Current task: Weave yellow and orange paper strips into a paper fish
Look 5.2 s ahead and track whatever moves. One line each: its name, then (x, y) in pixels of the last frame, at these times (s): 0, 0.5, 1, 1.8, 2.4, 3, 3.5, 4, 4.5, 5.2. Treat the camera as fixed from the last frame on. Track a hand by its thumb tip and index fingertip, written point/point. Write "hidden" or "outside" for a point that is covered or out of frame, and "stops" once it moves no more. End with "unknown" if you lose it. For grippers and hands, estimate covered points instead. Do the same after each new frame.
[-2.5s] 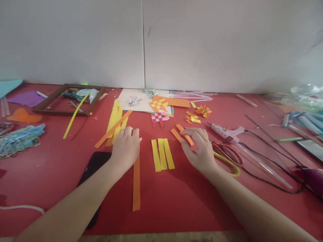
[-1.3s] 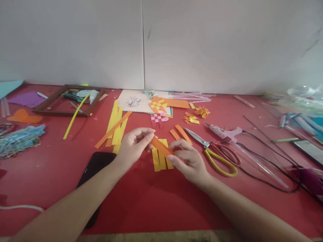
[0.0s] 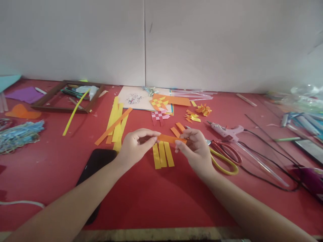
orange paper strip: (169, 139) (168, 136) (166, 135) (171, 156) (158, 177) (158, 173) (157, 174) (159, 179) (158, 178) (160, 175)
left hand: (157, 138)/(159, 135) (156, 135)/(156, 130) (154, 132)/(153, 128) (165, 154)/(168, 148) (173, 160)/(166, 164) (168, 158)/(165, 163) (166, 161)/(165, 164) (168, 164)/(163, 168) (168, 161)/(163, 164) (169, 158)/(163, 162)
right hand: (177, 141)/(184, 135) (181, 137)/(186, 135) (181, 136)/(185, 136) (182, 144)/(182, 142) (176, 154)/(174, 154) (173, 156)/(170, 156) (170, 155)/(170, 159) (168, 160)/(170, 162) (168, 158)/(171, 161) (172, 157)/(173, 159)

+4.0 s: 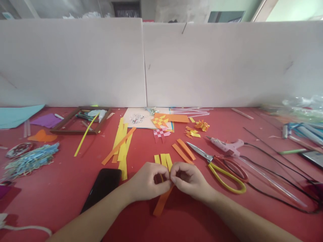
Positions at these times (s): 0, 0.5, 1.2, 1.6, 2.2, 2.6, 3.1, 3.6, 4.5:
orange paper strip: (163, 199) (162, 198) (164, 194) (167, 168) (177, 199) (179, 197) (171, 197) (168, 166) (163, 147)
folded yellow paper strip: (157, 159) (157, 159) (157, 159) (157, 159) (157, 159) (157, 159) (157, 159) (157, 159) (160, 174)
left hand: (172, 182)/(166, 187) (171, 179)/(166, 183) (172, 176)/(166, 180) (166, 162)/(161, 165) (173, 177)/(168, 177) (170, 180)/(168, 181) (163, 176)/(159, 174) (156, 154)/(153, 151) (150, 146)/(148, 143)
right hand: (170, 178)/(173, 180) (171, 175)/(174, 179) (174, 174)/(176, 176) (171, 178)/(173, 170) (171, 173)/(173, 176) (171, 179)/(174, 180) (173, 171)/(170, 165) (168, 180)/(160, 160) (161, 184)/(153, 164)

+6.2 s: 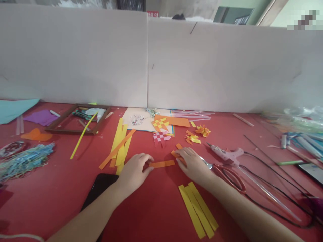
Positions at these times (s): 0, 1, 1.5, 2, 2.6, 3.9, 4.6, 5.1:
orange paper strip: (161, 164) (152, 175) hidden hidden (140, 162) hidden (143, 183) (161, 179)
folded yellow paper strip: (191, 211) (173, 188) (157, 174) (157, 176) (158, 182) (156, 177) stops
folded yellow paper strip: (199, 211) (173, 173) (162, 175) (163, 175) (163, 174) (162, 177) (162, 174) (162, 174)
folded yellow paper strip: (203, 206) (177, 170) (172, 167) (166, 165) (168, 174) stops
left hand: (150, 167)/(152, 164) (154, 178)/(152, 166) (148, 181)/(151, 169) (159, 183)/(156, 167) (161, 183)/(161, 168) (153, 174)/(153, 164) (141, 172)/(140, 170) (156, 176)/(150, 175)
right hand: (179, 158)/(174, 154) (176, 211)/(169, 179) (161, 187)/(158, 165) (168, 184)/(160, 173) (174, 179)/(166, 169) (169, 186)/(160, 173) (173, 179)/(165, 170) (174, 184)/(176, 189)

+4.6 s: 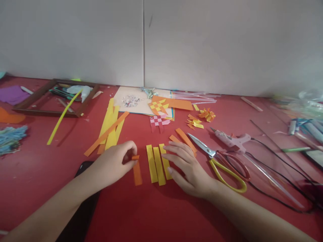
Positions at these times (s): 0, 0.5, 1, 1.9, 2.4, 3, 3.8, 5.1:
orange paper strip: (137, 171) (158, 168) (162, 166) (139, 146) (139, 146) (140, 149) (159, 159) (168, 163)
left hand: (135, 159)/(133, 157) (151, 165)/(145, 164) (158, 166)/(155, 166) (134, 143)/(136, 141) (132, 142)/(135, 140) (138, 149)/(136, 146) (149, 165)/(153, 159) (153, 165)/(151, 165)
right hand: (171, 167)/(163, 157) (174, 174)/(175, 179) (168, 169)/(171, 173) (165, 170)/(158, 158) (156, 183)/(150, 169) (154, 180)/(151, 175) (163, 176)/(161, 165) (182, 155)/(183, 159)

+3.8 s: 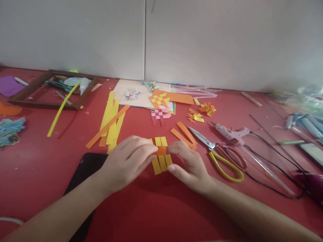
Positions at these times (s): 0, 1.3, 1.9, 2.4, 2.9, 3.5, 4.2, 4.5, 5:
orange paper strip: (161, 150) (170, 154) (140, 130) (139, 126) (144, 130) (142, 131) (141, 131) (142, 125) (138, 113)
orange paper strip: (182, 138) (182, 138) (180, 137) (181, 135) (176, 164) (150, 175) (149, 132) (150, 124) (143, 116)
left hand: (151, 156)/(156, 150) (156, 156)/(153, 156) (133, 133)/(134, 132) (131, 131)/(135, 128) (145, 139)/(148, 132) (158, 173)/(162, 163) (141, 135)/(134, 128) (138, 132)/(135, 130) (130, 118)/(131, 116)
right hand: (166, 166)/(163, 155) (184, 146)/(185, 150) (183, 140)/(186, 139) (189, 138)/(186, 138) (176, 155)/(173, 157) (171, 165)/(169, 165) (155, 123)/(160, 121) (180, 123)/(186, 124) (187, 126)/(188, 131)

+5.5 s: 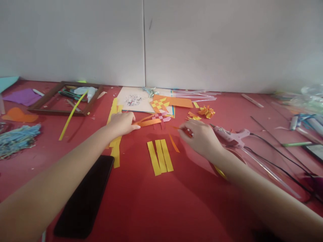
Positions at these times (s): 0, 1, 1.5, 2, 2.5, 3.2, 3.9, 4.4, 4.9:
orange paper strip: (140, 120) (120, 126) stops
orange paper strip: (148, 123) (129, 122) stops
orange paper strip: (176, 134) (177, 156) (162, 157) (153, 143) (137, 142) (138, 144) (140, 149) (140, 151) (143, 149)
left hand: (139, 126)/(134, 123) (168, 156)/(172, 157) (152, 162)/(152, 158) (149, 144)/(146, 146) (133, 138)/(132, 141) (132, 142)/(138, 142) (133, 147)/(136, 153) (137, 148)/(141, 153) (142, 152)/(144, 152)
right hand: (183, 130)/(182, 133) (171, 156)/(167, 158) (175, 143)/(175, 151) (172, 152)/(172, 158) (157, 156)/(156, 152) (155, 168)/(151, 155) (156, 149)/(150, 150) (156, 146)/(151, 148) (158, 141)/(155, 147)

